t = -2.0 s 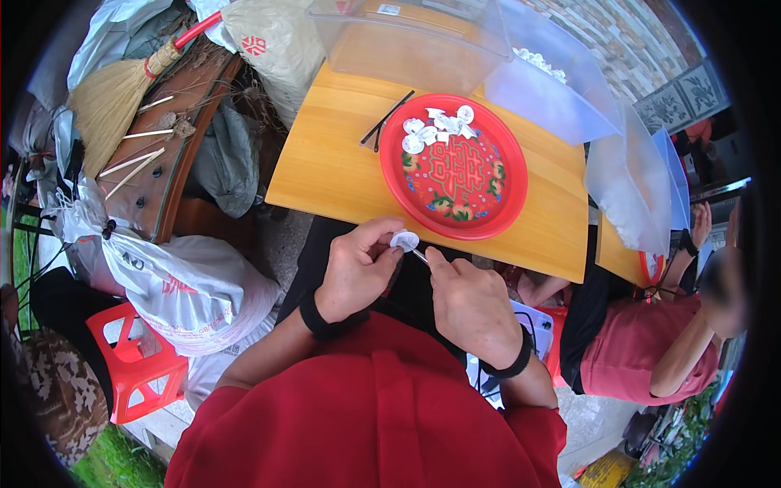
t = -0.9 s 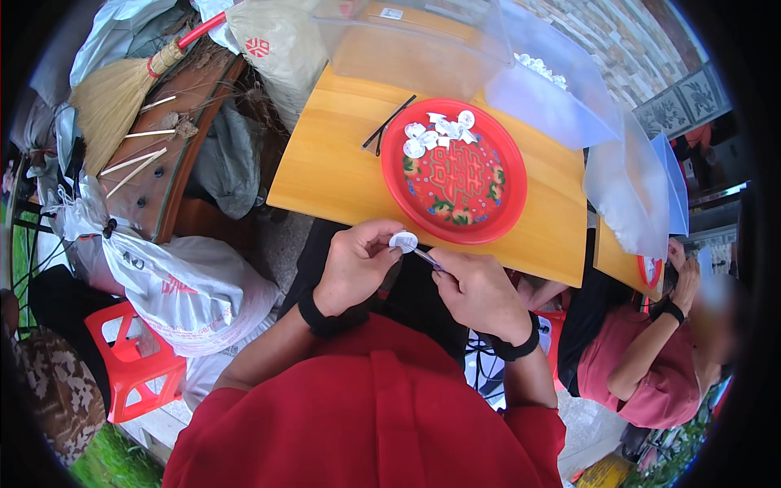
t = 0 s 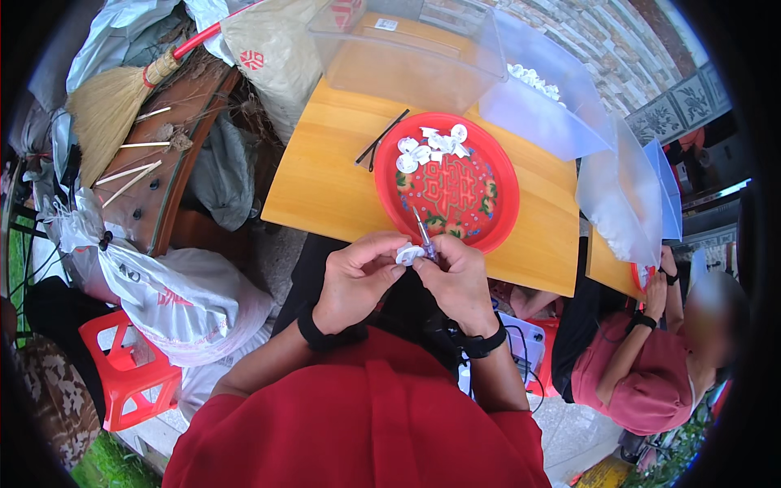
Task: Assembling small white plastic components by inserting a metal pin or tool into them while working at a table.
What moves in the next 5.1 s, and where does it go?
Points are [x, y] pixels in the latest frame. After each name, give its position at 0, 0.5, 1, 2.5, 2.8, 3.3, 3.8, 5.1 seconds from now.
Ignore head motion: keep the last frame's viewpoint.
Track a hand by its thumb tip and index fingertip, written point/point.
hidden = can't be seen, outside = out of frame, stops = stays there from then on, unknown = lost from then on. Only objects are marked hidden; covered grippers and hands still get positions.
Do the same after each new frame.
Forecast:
small screwdriver with translucent purple handle: [425, 237] [574, 106] [451, 141] [436, 263] [429, 273] [424, 273] [415, 268] [423, 287]
round white plastic component: [409, 254] [574, 82] hidden hidden hidden hidden hidden hidden
round white plastic component: [461, 150] [461, 150] [453, 149] [413, 273] [411, 278] [409, 277] [407, 280] [393, 264]
left hand: [401, 272]/[404, 239] [380, 247]/[377, 222] [380, 249]/[377, 228] [399, 274]/[411, 258] [403, 280]/[412, 263] [402, 283]/[411, 266] [404, 287]/[412, 271] [390, 274]/[393, 247]
right hand: [417, 262]/[421, 262] [558, 117]/[556, 126] [456, 158]/[461, 156] [424, 278]/[427, 264] [422, 279]/[422, 265] [426, 285]/[426, 276] [423, 285]/[423, 278] [437, 303]/[430, 278]

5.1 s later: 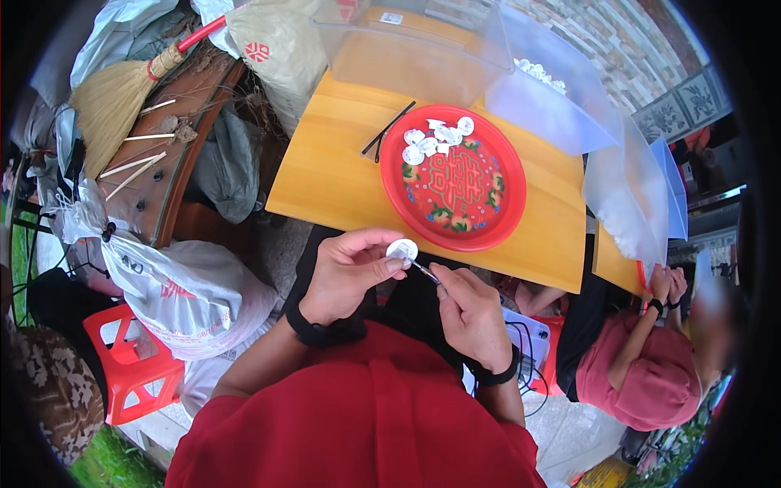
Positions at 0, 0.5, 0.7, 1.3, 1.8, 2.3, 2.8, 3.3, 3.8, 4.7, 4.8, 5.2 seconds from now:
small screwdriver with translucent purple handle: [432, 277] [427, 271] [427, 267] [433, 265] [434, 270] [430, 267] [422, 260] [426, 265] [435, 265] [427, 266] stops
left hand: [398, 263]/[402, 235] [402, 268]/[406, 238] [403, 265]/[407, 236] [405, 265]/[410, 238] [405, 266]/[408, 237] [406, 262]/[407, 234] [402, 263]/[404, 237] [400, 263]/[404, 238] [398, 257]/[401, 230] [403, 263]/[407, 236] [403, 264]/[406, 237] [402, 273]/[410, 251]
right hand: [445, 294]/[439, 267] [438, 289]/[431, 256] [432, 284]/[424, 248] [439, 281]/[425, 252] [452, 290]/[434, 262] [442, 288]/[432, 260] [440, 285]/[424, 246] [437, 277]/[418, 248] [448, 286]/[438, 260] [437, 288]/[433, 261] [437, 290]/[432, 261] [451, 293]/[440, 273]

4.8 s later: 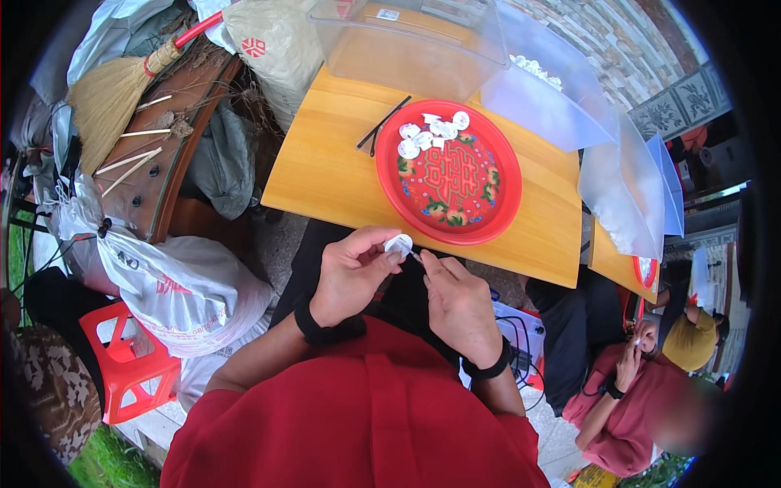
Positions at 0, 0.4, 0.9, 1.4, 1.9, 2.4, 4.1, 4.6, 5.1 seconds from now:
left hand: [398, 258]/[401, 231] [397, 267]/[405, 244] [391, 250]/[394, 223] [396, 249]/[395, 224] [392, 254]/[397, 235] [384, 242]/[398, 227] [397, 262]/[404, 241] [390, 248]/[390, 228] [389, 249]/[390, 229]
right hand: [433, 284]/[427, 255] [447, 287]/[435, 267] [436, 284]/[427, 249] [413, 287]/[411, 252] [432, 292]/[422, 255] [438, 285]/[428, 251] [441, 297]/[433, 262] [433, 296]/[429, 257] [424, 292]/[424, 257]

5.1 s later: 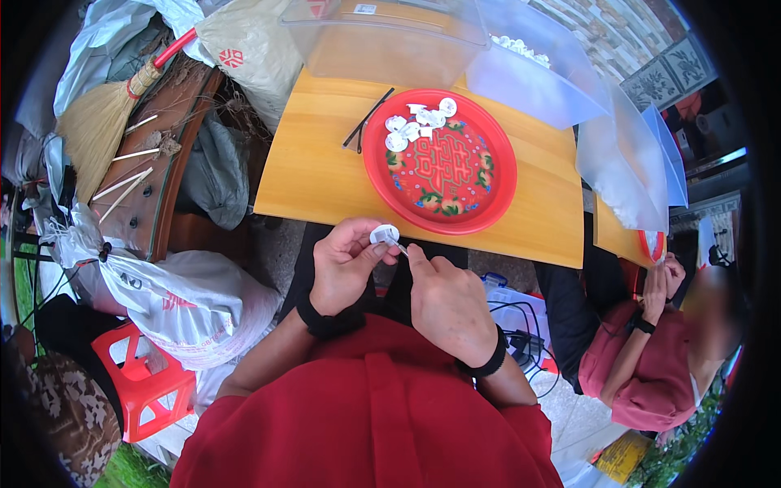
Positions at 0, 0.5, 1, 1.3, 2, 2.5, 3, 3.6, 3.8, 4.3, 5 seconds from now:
small screwdriver with translucent purple handle: [405, 251] [408, 248] [426, 252] [426, 253] [410, 259] [414, 256] [420, 250] [415, 254] [416, 255] [436, 235] [425, 211]
round white plastic component: [384, 235] [388, 233] [384, 229] [385, 230] [388, 238] [384, 233] [392, 237] [399, 241] [401, 242] [398, 233] [406, 229]
left hand: [384, 245]/[384, 225] [386, 241]/[387, 222] [378, 238]/[384, 212] [376, 240]/[384, 212] [387, 249]/[388, 224] [382, 244]/[380, 218] [384, 248]/[387, 222] [390, 250]/[399, 230] [391, 251]/[400, 230] [389, 240]/[394, 213] [401, 250]/[397, 212]
right hand: [424, 286]/[420, 251] [429, 285]/[430, 257] [438, 280]/[438, 250] [439, 280]/[438, 250] [421, 286]/[419, 257] [429, 280]/[423, 258] [441, 275]/[432, 246] [433, 272]/[431, 262] [434, 272]/[429, 263] [431, 254]/[435, 238] [419, 230]/[424, 230]

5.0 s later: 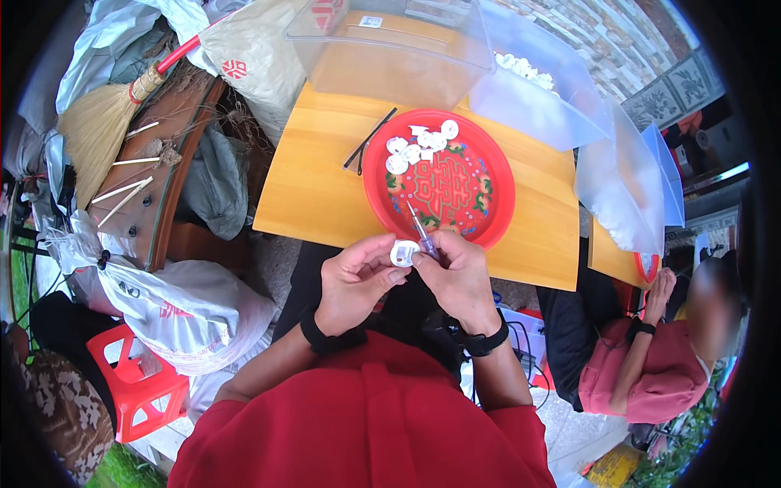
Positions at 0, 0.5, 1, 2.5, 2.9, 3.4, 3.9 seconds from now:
small screwdriver with translucent purple handle: [423, 237] [419, 231] [422, 231] [427, 145] [436, 172] [408, 281] [432, 269]
round white plastic component: [412, 154] [412, 154] [412, 154] [412, 154] [432, 172] [404, 282] [411, 270]
left hand: [399, 274]/[396, 237] [394, 270]/[394, 238] [398, 264]/[401, 238] [376, 255]/[380, 235] [377, 259]/[384, 241] [398, 276]/[408, 253] [397, 277]/[402, 263]
right hand: [417, 256]/[421, 255] [412, 257]/[416, 258] [414, 256]/[418, 256] [437, 162]/[440, 159] [443, 189]/[444, 179] [418, 290]/[403, 262] [418, 280]/[426, 274]

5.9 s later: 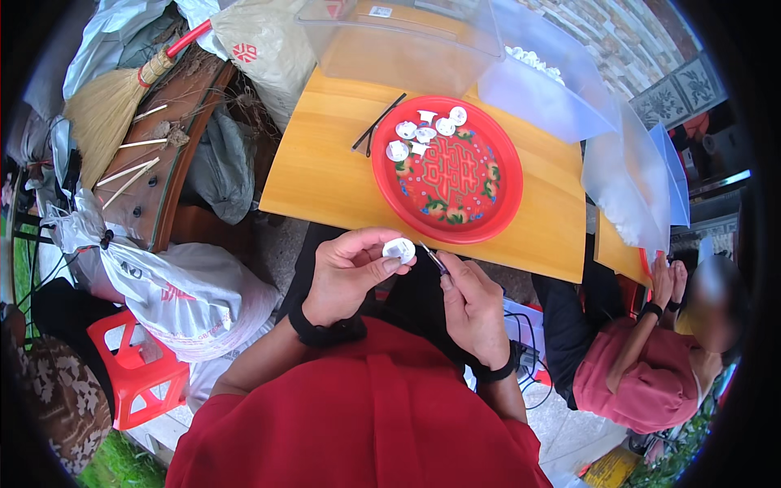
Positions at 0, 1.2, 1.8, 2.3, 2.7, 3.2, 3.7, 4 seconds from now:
small screwdriver with translucent purple handle: [439, 265] [425, 268] [416, 256] [419, 259] [426, 267] [424, 263] [418, 260] [419, 257]
left hand: [397, 265]/[400, 234] [398, 259]/[398, 229] [397, 258]/[396, 229] [395, 255]/[398, 229] [389, 248]/[396, 225] [393, 250]/[396, 226] [393, 257]/[399, 234] [392, 257]/[398, 235]
right hand: [444, 285]/[439, 258] [433, 289]/[432, 263] [431, 287]/[420, 239] [427, 285]/[417, 244] [436, 290]/[430, 262] [436, 286]/[430, 257] [439, 293]/[432, 262] [444, 283]/[437, 270]

